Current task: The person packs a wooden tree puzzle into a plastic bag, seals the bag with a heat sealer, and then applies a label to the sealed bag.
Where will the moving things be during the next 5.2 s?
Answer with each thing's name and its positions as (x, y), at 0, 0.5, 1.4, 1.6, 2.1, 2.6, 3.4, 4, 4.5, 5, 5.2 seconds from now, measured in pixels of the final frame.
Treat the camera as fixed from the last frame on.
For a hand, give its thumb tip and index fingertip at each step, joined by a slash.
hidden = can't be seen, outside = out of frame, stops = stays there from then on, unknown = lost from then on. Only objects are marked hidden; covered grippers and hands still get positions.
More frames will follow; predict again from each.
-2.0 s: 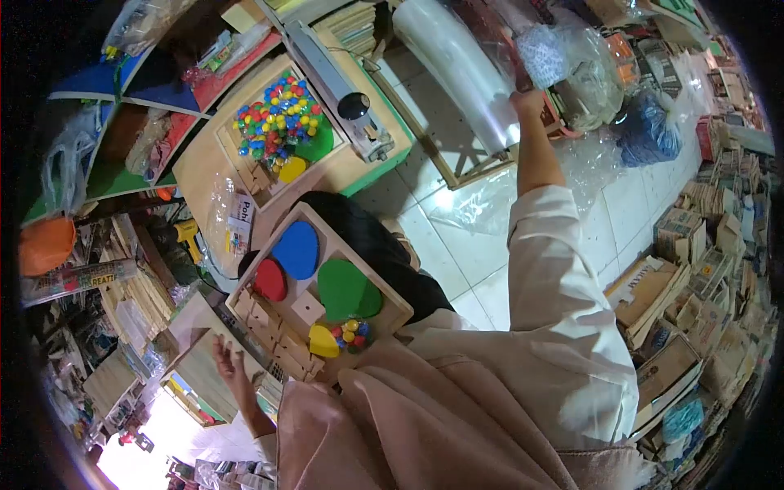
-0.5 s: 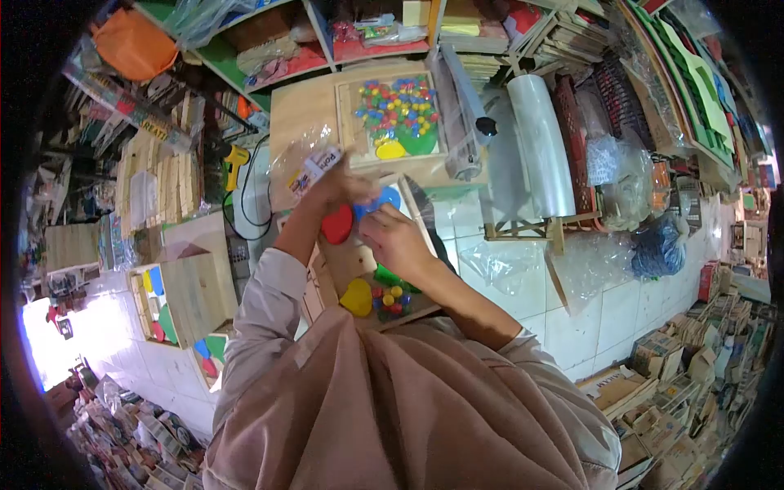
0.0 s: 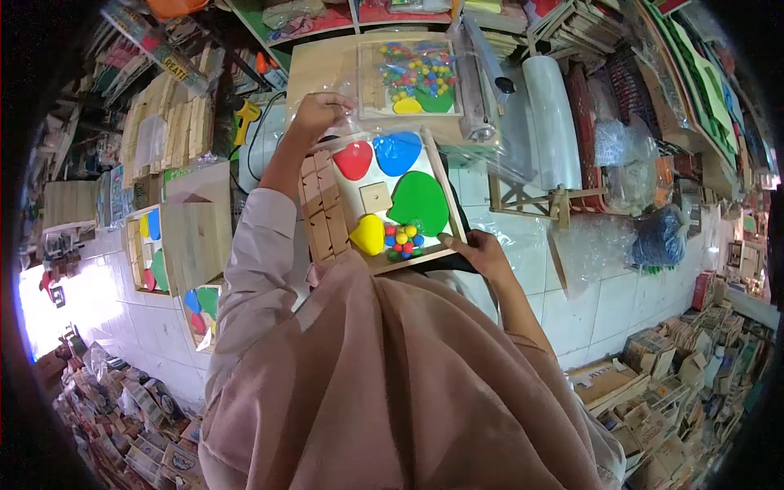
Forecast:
wooden tree puzzle tray: (380, 200) (381, 194) (379, 205) (401, 181) (413, 113) (377, 78) (371, 79) (380, 84) (415, 94) (417, 90) (419, 88)
clear plastic bag: (416, 129) (371, 110) (417, 91) (407, 89) (396, 136) (374, 129) (389, 126) (418, 124) (431, 126) (426, 109) (425, 104)
left hand: (343, 113)/(350, 110) (315, 103)/(321, 75) (332, 104)/(346, 58) (314, 125)/(326, 87) (326, 178)/(339, 156) (311, 146)/(307, 131) (319, 90)/(327, 91) (333, 83)/(340, 91) (371, 98)/(375, 104) (376, 92)/(382, 93) (377, 88)/(382, 89)
right hand: (452, 242)/(463, 248) (458, 238)/(457, 221) (490, 228)/(480, 212) (496, 202)/(487, 195) (485, 149)/(476, 144) (436, 106)/(436, 101) (468, 147)/(467, 143) (548, 176)/(545, 176) (537, 190)/(538, 190) (493, 115)/(500, 108) (497, 95)/(498, 92)

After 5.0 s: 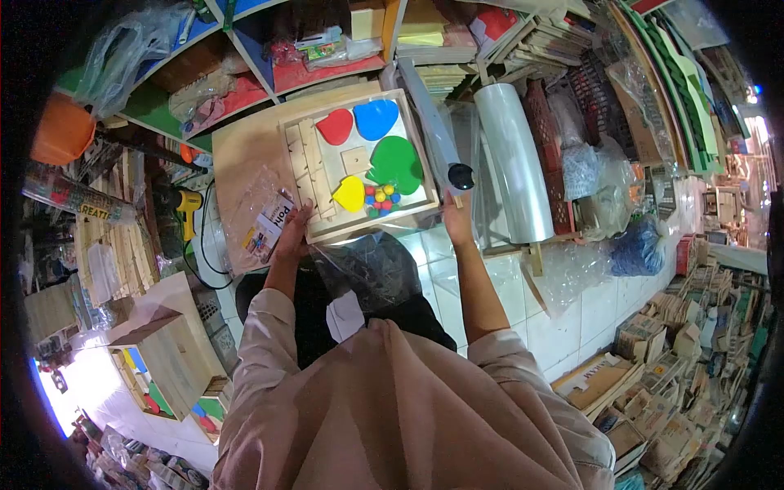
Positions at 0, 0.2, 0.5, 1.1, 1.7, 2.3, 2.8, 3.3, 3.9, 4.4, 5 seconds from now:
wooden tree puzzle tray: (358, 164) (358, 162) (356, 162) (356, 163) (358, 160) (342, 125) (337, 104) (338, 102) (337, 101) (339, 100) (247, 222)
clear plastic bag: (370, 208) (368, 206) (366, 204) (366, 207) (366, 206) (360, 169) (353, 154) (350, 153) (349, 154) (351, 153) (288, 273)
grey heat sealer with black knob: (435, 138) (435, 138) (435, 134) (425, 134) (424, 130) (434, 134) (433, 131) (428, 128) (423, 128) (423, 133) (429, 150)
left hand: (309, 204)/(316, 199) (308, 200)/(315, 196) (308, 201)/(314, 195) (308, 198)/(314, 193) (308, 200)/(315, 197) (290, 170)/(295, 166) (292, 142)/(298, 141) (293, 137)/(300, 136) (292, 135)/(298, 135) (291, 132)/(297, 131) (210, 311)/(222, 287)
right hand: (449, 194)/(456, 180) (451, 167)/(452, 157) (437, 150)/(439, 145) (430, 151)/(429, 144) (429, 146)/(434, 131) (455, 92)/(462, 90) (456, 142)/(453, 140) (439, 170)/(450, 129) (433, 177)/(447, 138) (428, 172)/(447, 141) (424, 275)/(450, 237)

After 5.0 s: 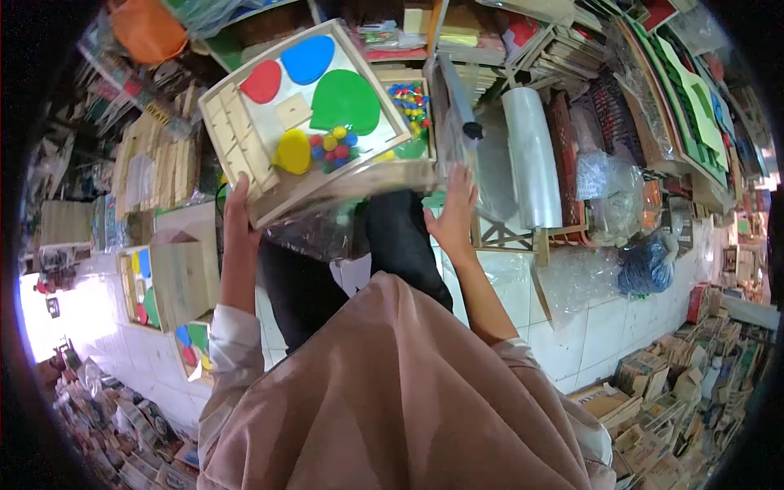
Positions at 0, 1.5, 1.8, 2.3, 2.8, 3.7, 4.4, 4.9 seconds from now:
wooden tree puzzle tray: (300, 116) (290, 267) (317, 271) (327, 255) (314, 264) (307, 262) stops
clear plastic bag: (318, 165) (336, 247) (376, 243) (386, 249) (377, 276) (381, 272) (384, 266) (381, 253)
white Pohon paper label: hidden hidden hidden hidden hidden (295, 155) (297, 141) (275, 148)
clear packet of labels: (311, 162) (311, 162) (311, 162) (311, 162) (298, 169) (293, 164) (297, 154) (297, 154)
left hand: (245, 174)/(261, 167) (299, 324)/(321, 309) (343, 331)/(381, 331) (307, 198)/(288, 198) (286, 211)/(273, 219) (279, 209)/(266, 214) (273, 211)/(261, 217) (244, 181)/(245, 169)
right hand: (430, 204)/(455, 166) (385, 204)/(378, 198) (414, 185)/(418, 187) (316, 133)/(315, 128) (292, 169)/(278, 162) (305, 149)/(304, 127) (309, 115)/(310, 115) (319, 120)/(323, 118)

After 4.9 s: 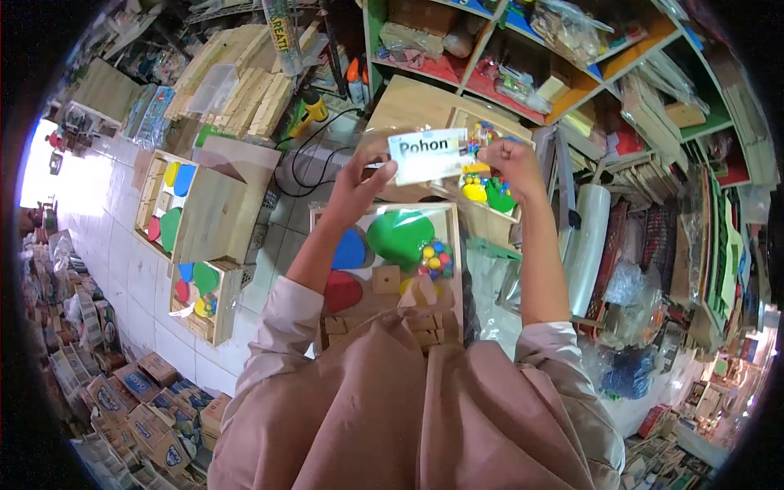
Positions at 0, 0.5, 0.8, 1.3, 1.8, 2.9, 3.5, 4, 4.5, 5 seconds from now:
wooden tree puzzle tray: (387, 276) (387, 276) (387, 276) (387, 276) (387, 276) (349, 272) (335, 271) (365, 202) (381, 260) hidden
clear plastic bag: (426, 277) (426, 277) (426, 277) (433, 271) (451, 280) (367, 256) (351, 247) (381, 175) (348, 158) hidden
white Pohon paper label: (430, 156) (532, 245) (563, 292) (572, 313) (519, 285) (448, 274) hidden hidden hidden hidden
left hand: (390, 171)/(388, 157) (517, 256)/(510, 248) (505, 266)/(514, 261) (488, 252)/(487, 254) (536, 269)/(549, 259) (283, 284)/(290, 286) (256, 268)/(266, 270) (179, 267)/(231, 230) (174, 311)/(235, 238) (90, 421)/(100, 318)
right hand: (479, 153)/(482, 153) (519, 284)/(531, 262) (582, 309)/(583, 300) (587, 322)/(590, 313) (546, 294)/(547, 292) (458, 291)/(452, 288) (420, 294)/(406, 292) (448, 271)/(451, 266) (347, 467)/(334, 412) unknown

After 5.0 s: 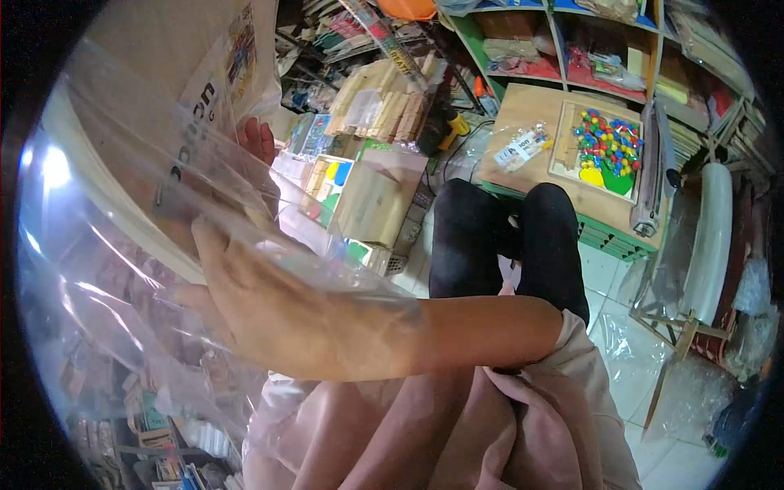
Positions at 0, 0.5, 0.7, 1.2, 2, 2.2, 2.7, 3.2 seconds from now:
wooden tree puzzle tray: (159, 110) (163, 113) (277, 133) (449, 241) (453, 255) (453, 253) (504, 227) (599, 136)
clear plastic bag: (184, 208) (178, 214) (333, 170) (485, 241) (496, 259) (491, 252) (545, 248) (626, 177)
white Pohon paper label: (211, 104) (217, 128) hidden hidden hidden hidden hidden hidden
left hand: (231, 174)/(268, 137) (227, 192)/(262, 155) (252, 198)/(285, 164) (345, 255)/(383, 242) (402, 266)/(409, 267) (402, 262)/(410, 263) (447, 234)/(454, 234) (552, 148)/(555, 145)
right hand: (207, 308)/(210, 241) (205, 272)/(237, 243) (251, 233)/(283, 227) (509, 263)/(506, 253) (563, 186)/(570, 190) (541, 176)/(544, 178) (634, 211)/(632, 213) (691, 183)/(686, 195)

